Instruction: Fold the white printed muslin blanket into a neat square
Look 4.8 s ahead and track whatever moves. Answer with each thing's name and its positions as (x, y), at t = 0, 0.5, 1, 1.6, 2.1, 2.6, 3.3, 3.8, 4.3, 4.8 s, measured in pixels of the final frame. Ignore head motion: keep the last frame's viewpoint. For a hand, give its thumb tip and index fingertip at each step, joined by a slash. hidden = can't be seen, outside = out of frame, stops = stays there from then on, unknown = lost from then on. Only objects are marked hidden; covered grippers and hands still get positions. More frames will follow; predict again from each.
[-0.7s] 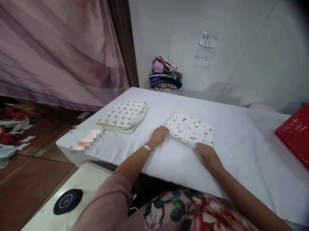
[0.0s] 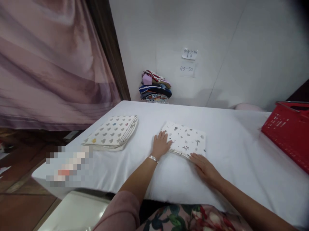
white cactus-print muslin blanket: (184, 141) (182, 138) (184, 145) (189, 153) stops
left hand: (170, 141)/(168, 135) (170, 141)/(169, 135) (170, 141)/(169, 134) (171, 147)/(161, 138) (174, 150)/(170, 141) (171, 135)/(166, 134) (169, 133)/(168, 132) (168, 131)/(167, 134) (168, 131)/(166, 132) (169, 131)/(165, 132)
right hand: (197, 164)/(189, 156) (181, 150)/(179, 142) (195, 137)/(197, 134) (203, 151)/(204, 148) (201, 145)/(202, 138) (202, 146)/(203, 141) (202, 146)/(202, 141) (202, 146)/(202, 140) (202, 146)/(202, 140) (189, 149)/(187, 139)

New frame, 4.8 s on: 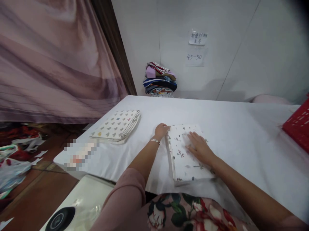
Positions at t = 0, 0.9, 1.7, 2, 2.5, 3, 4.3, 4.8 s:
white cactus-print muslin blanket: (190, 150) (192, 150) (190, 150) (189, 149) (188, 150) (190, 150) (196, 142) (194, 144)
left hand: (169, 127)/(166, 127) (165, 129)/(164, 131) (168, 139)/(168, 142) (169, 138)/(168, 142) (169, 138)/(167, 141) (174, 140)/(167, 137) (195, 172)/(195, 165) (191, 176)/(192, 164)
right hand: (188, 146)/(187, 136) (170, 157)/(169, 147) (171, 143)/(169, 145) (172, 143)/(169, 144) (180, 143)/(180, 136) (202, 144)/(205, 135) (226, 159)/(222, 149) (230, 162)/(226, 151)

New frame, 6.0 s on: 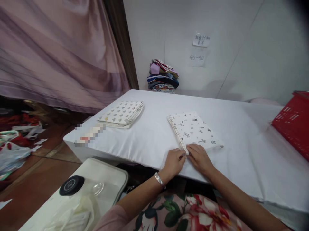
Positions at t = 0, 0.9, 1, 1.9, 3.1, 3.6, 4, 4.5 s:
left hand: (185, 157)/(187, 157) (176, 126)/(176, 126) (174, 122)/(174, 121) (171, 117)/(169, 118) (171, 118)/(169, 117) (170, 116)/(169, 116) (171, 123)/(176, 123) (173, 127)/(177, 129)
right hand: (189, 155)/(185, 148) (189, 153)/(185, 144) (186, 154)/(182, 143) (184, 156)/(180, 145) stops

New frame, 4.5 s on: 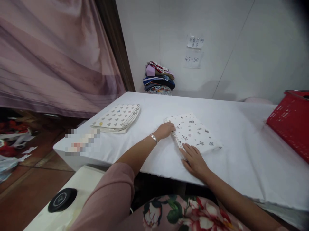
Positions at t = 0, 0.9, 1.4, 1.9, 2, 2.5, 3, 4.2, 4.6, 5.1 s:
left hand: (172, 130)/(176, 132) (173, 138)/(180, 137) (177, 135)/(178, 136) (174, 135)/(172, 128) (173, 135)/(171, 127) (182, 141)/(180, 135) (180, 143)/(179, 135) stops
right hand: (184, 160)/(179, 149) (185, 157)/(181, 145) (197, 138)/(196, 132) unknown

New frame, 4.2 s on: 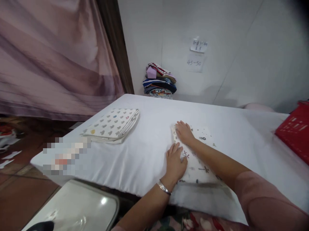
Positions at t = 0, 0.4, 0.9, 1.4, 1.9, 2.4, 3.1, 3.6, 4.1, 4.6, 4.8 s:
white cactus-print muslin blanket: (196, 153) (196, 153) (196, 152) (199, 151) (200, 154) (200, 158) stops
left hand: (184, 159)/(184, 149) (183, 157)/(183, 148) (184, 156)/(184, 149) (182, 149)/(177, 143) (184, 148)/(178, 148) (182, 150)/(173, 144) (184, 154)/(175, 147) (178, 135)/(176, 136) (179, 134)/(176, 133) (179, 131)/(176, 134) (178, 130)/(175, 136)
right hand: (177, 131)/(175, 125) (178, 133)/(176, 127) (191, 140)/(189, 134) (216, 152)/(221, 146) (213, 158)/(212, 154) (214, 157)/(213, 156) (194, 159)/(192, 146) unknown

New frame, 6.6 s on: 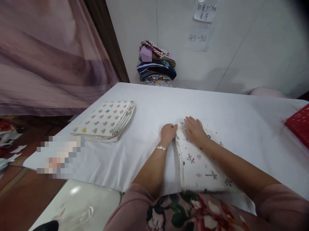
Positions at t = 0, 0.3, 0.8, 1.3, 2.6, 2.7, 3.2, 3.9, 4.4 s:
left hand: (177, 124)/(175, 132) (177, 124)/(175, 131) (176, 124)/(174, 133) (176, 146)/(177, 149) (176, 131)/(176, 135) (176, 131)/(175, 135) (177, 127)/(175, 131) stops
right hand: (185, 128)/(183, 121) (179, 138)/(177, 130) (179, 147)/(182, 148) (181, 145)/(180, 148) (173, 191)/(168, 168) (173, 191)/(168, 168) (174, 192)/(167, 169) (175, 193)/(171, 167) (188, 180)/(185, 159)

